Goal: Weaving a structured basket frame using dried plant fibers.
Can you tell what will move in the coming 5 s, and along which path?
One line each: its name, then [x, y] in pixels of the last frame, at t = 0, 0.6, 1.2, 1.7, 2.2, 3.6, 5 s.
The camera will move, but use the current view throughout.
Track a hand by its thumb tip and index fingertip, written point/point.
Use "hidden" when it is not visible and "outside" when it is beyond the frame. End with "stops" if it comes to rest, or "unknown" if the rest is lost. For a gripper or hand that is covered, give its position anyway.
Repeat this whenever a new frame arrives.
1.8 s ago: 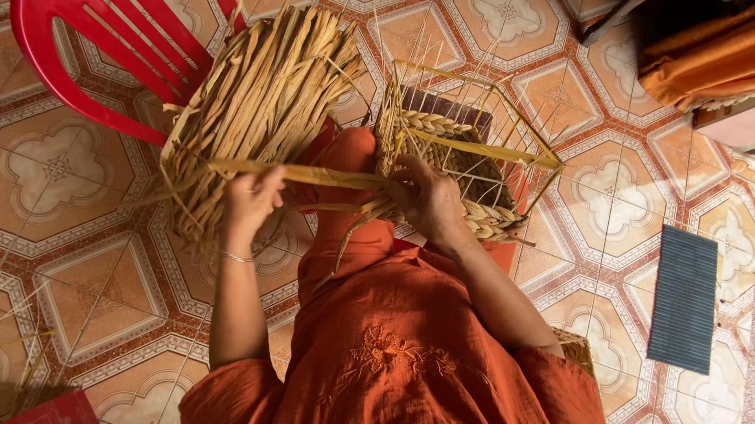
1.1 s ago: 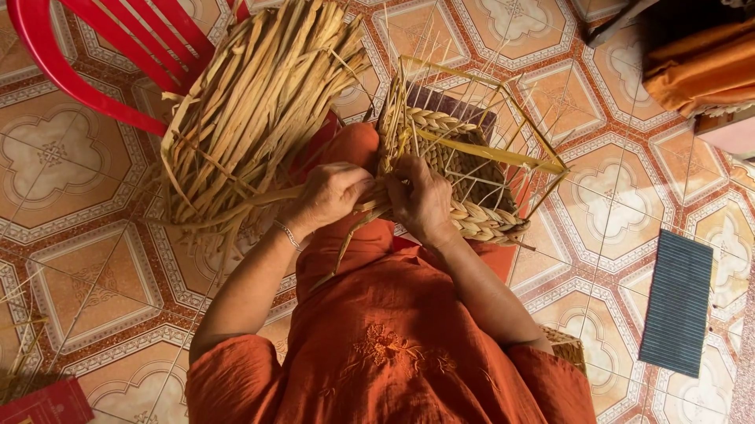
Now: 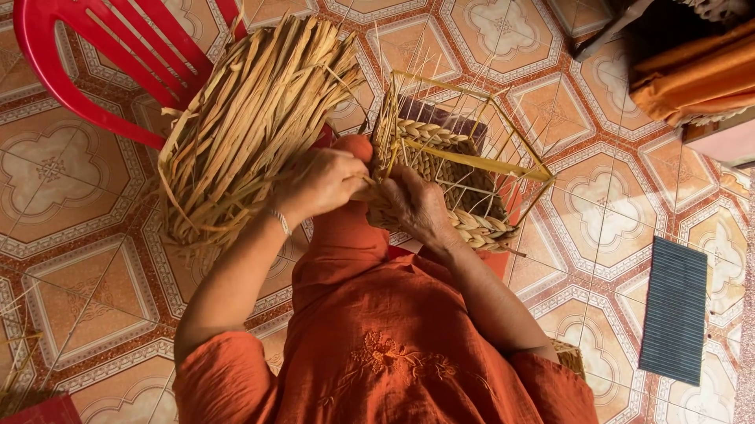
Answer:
partly woven wire-frame basket: [458, 168] [474, 156] [440, 162] [429, 176] [429, 167] stops
long dried fiber strand: [269, 198] [319, 172] [363, 230] [336, 254] [365, 271] [380, 300] [317, 257]
left hand: [369, 180]/[363, 183] [358, 208]/[358, 204] [358, 165]/[349, 149] [353, 205]/[334, 187] [370, 198]/[358, 169] [460, 224]/[463, 187] [247, 109]/[245, 114]
right hand: [388, 182]/[388, 178] [435, 154]/[436, 148] [544, 189]/[542, 183] [519, 220]/[547, 194] [512, 213]/[513, 190] [502, 219]/[500, 214] [503, 202]/[506, 198]

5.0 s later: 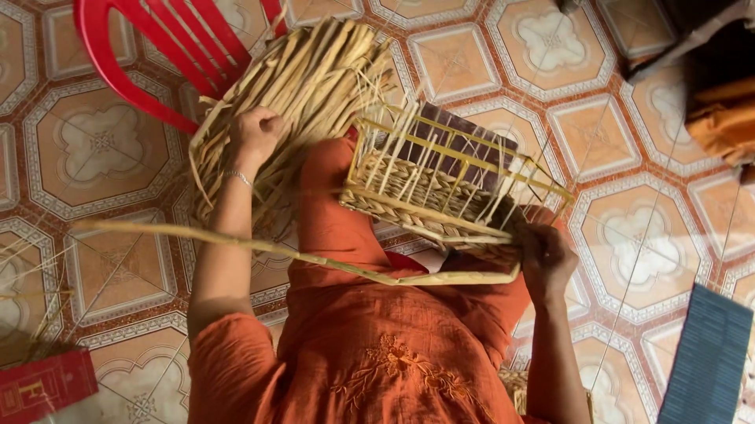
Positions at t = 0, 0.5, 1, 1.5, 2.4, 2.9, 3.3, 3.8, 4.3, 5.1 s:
partly woven wire-frame basket: [448, 188] [444, 175] [448, 176] [452, 171] [451, 181] [461, 190] [466, 182] [447, 178] stops
long dried fiber strand: [330, 264] [333, 229] [336, 231] [320, 230] [315, 298] [315, 298] [315, 298] [405, 313] [412, 321] [384, 169]
dried fiber strand: hidden hidden hidden [241, 48] [266, 96] [353, 128] [399, 207] [397, 203] [407, 215] [395, 210]
left hand: [281, 113]/[278, 117] [245, 102]/[233, 91] [244, 99]/[235, 98] [203, 69]/[206, 72] [156, 60]/[160, 40] [242, 57]/[233, 50] [487, 244]/[502, 215] [504, 219]/[496, 217] [522, 239]/[519, 235] [477, 206]/[479, 204]
right hand: [524, 230]/[528, 227] [522, 225]/[525, 225] [521, 225]/[524, 225] [527, 222]/[530, 221] [460, 229]/[473, 199] [467, 228]/[463, 201] [505, 246]/[503, 231] [532, 237]/[532, 229] [537, 246]/[544, 249] [517, 240]/[515, 224]

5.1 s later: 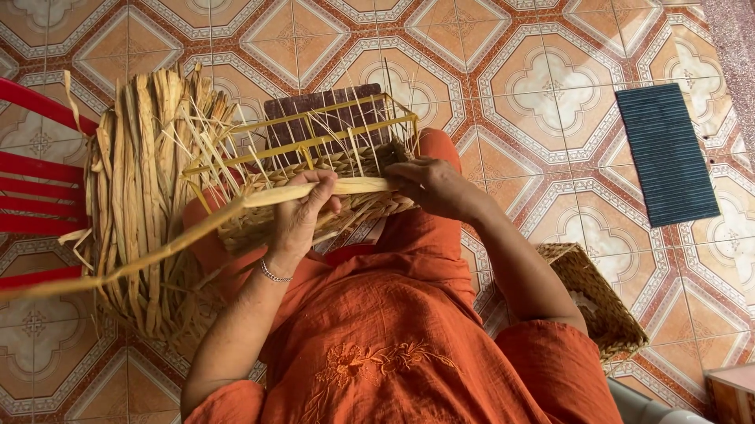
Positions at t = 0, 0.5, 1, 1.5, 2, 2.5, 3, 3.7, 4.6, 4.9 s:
long dried fiber strand: [236, 206] [304, 195] [254, 206] [269, 231] [254, 225] [255, 218] [329, 188] [343, 244] [338, 245] [332, 251]
dried fiber strand: [271, 233] [269, 242] [278, 248] [318, 255] [327, 250] [326, 250] [326, 251] [326, 268] [273, 262] [227, 237]
left hand: [328, 185]/[336, 179] [387, 164]/[378, 172] [371, 200]/[369, 177] [327, 201]/[322, 200] [327, 204]/[321, 196] [322, 191]/[320, 185] [348, 193]/[337, 182] [372, 210]/[366, 182] [348, 194]/[352, 191] [318, 203]/[310, 206]
right hand: [394, 184]/[384, 172] [397, 176]/[398, 174] [390, 174]/[396, 181] [385, 166]/[393, 175] [379, 179]/[367, 167] [382, 174]/[376, 172] [377, 187]/[375, 176] [378, 180]/[376, 176] [379, 183]/[372, 176] [373, 170]/[374, 176]

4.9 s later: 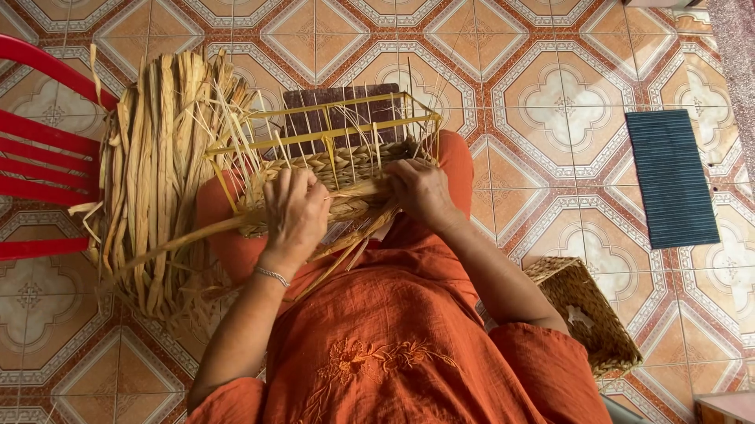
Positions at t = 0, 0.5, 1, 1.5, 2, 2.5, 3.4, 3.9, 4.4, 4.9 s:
long dried fiber strand: [342, 245] [291, 248] [241, 225] [265, 211] [259, 215] [257, 217] [285, 201] [345, 233] [307, 246] [239, 216]
dried fiber strand: [242, 221] [274, 214] [295, 199] [281, 150] [283, 146] [293, 189] [315, 169] [316, 206] [306, 198] [293, 206]
left hand: [334, 196]/[326, 199] [344, 219]/[355, 202] [326, 194]/[318, 202] [372, 195]/[374, 188] [369, 173]/[367, 184] [380, 161]/[382, 156] [357, 183]/[371, 190] [340, 191]/[336, 190] [266, 215]/[246, 235] [317, 213]/[320, 202]
right hand: [390, 169]/[390, 175] [403, 195]/[389, 177] [394, 198]/[385, 182] [397, 173]/[395, 173] [398, 178]/[398, 174] [396, 189]/[391, 184] [392, 174]/[389, 172] [384, 174]/[390, 178] [380, 164]/[389, 144] [378, 179]/[371, 169]

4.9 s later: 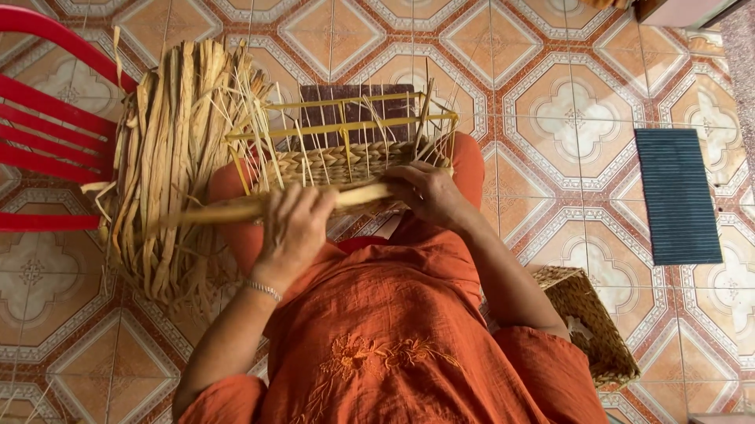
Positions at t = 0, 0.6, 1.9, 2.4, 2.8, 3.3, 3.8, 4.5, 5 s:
long dried fiber strand: [254, 208] [241, 110] [269, 216] [263, 221] [269, 241] [321, 267] [328, 262] [325, 223] [286, 65]
dried fiber strand: [307, 203] [260, 204] [345, 219] [296, 161] [304, 150] [267, 195] [336, 206] [281, 205] [260, 223]
left hand: [330, 211]/[333, 200] [385, 172]/[385, 169] [372, 233]/[351, 209] [363, 194]/[362, 187] [370, 173]/[367, 171] [365, 208]/[355, 177] [328, 212]/[327, 211] [319, 232]/[329, 215] [345, 176]/[349, 162]
right hand: [393, 182]/[387, 171] [398, 181]/[394, 177] [384, 170]/[376, 164] [379, 182]/[382, 179] [387, 186]/[391, 192] [371, 192]/[374, 196] [376, 172]/[375, 178] [368, 174]/[358, 168] [368, 165]/[370, 154]

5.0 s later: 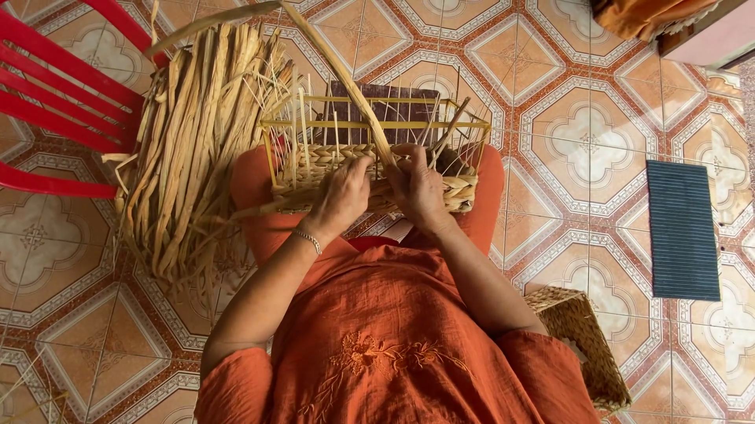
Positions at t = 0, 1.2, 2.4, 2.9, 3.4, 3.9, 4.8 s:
partly woven wire-frame basket: [375, 153] [370, 157] [382, 156] [383, 157] [386, 152] [392, 156] [401, 152]
long dried fiber strand: [324, 53] [465, 109] [284, 188] [241, 195] [197, 218] [207, 214] [299, 191]
dried fiber strand: [277, 206] [327, 223] [321, 220] [322, 215] [318, 214] [328, 203] [278, 209]
left hand: [366, 170]/[371, 157] [335, 181]/[332, 156] [270, 195]/[285, 198] [232, 212]/[240, 214] [264, 211]/[273, 202] [317, 182]/[330, 176] [396, 200]/[395, 187]
right hand: [390, 162]/[394, 151] [388, 169]/[392, 149] [380, 167]/[397, 156] [380, 166]/[390, 159] [378, 167]/[370, 166] [373, 195]/[367, 182] [389, 176]/[383, 167]

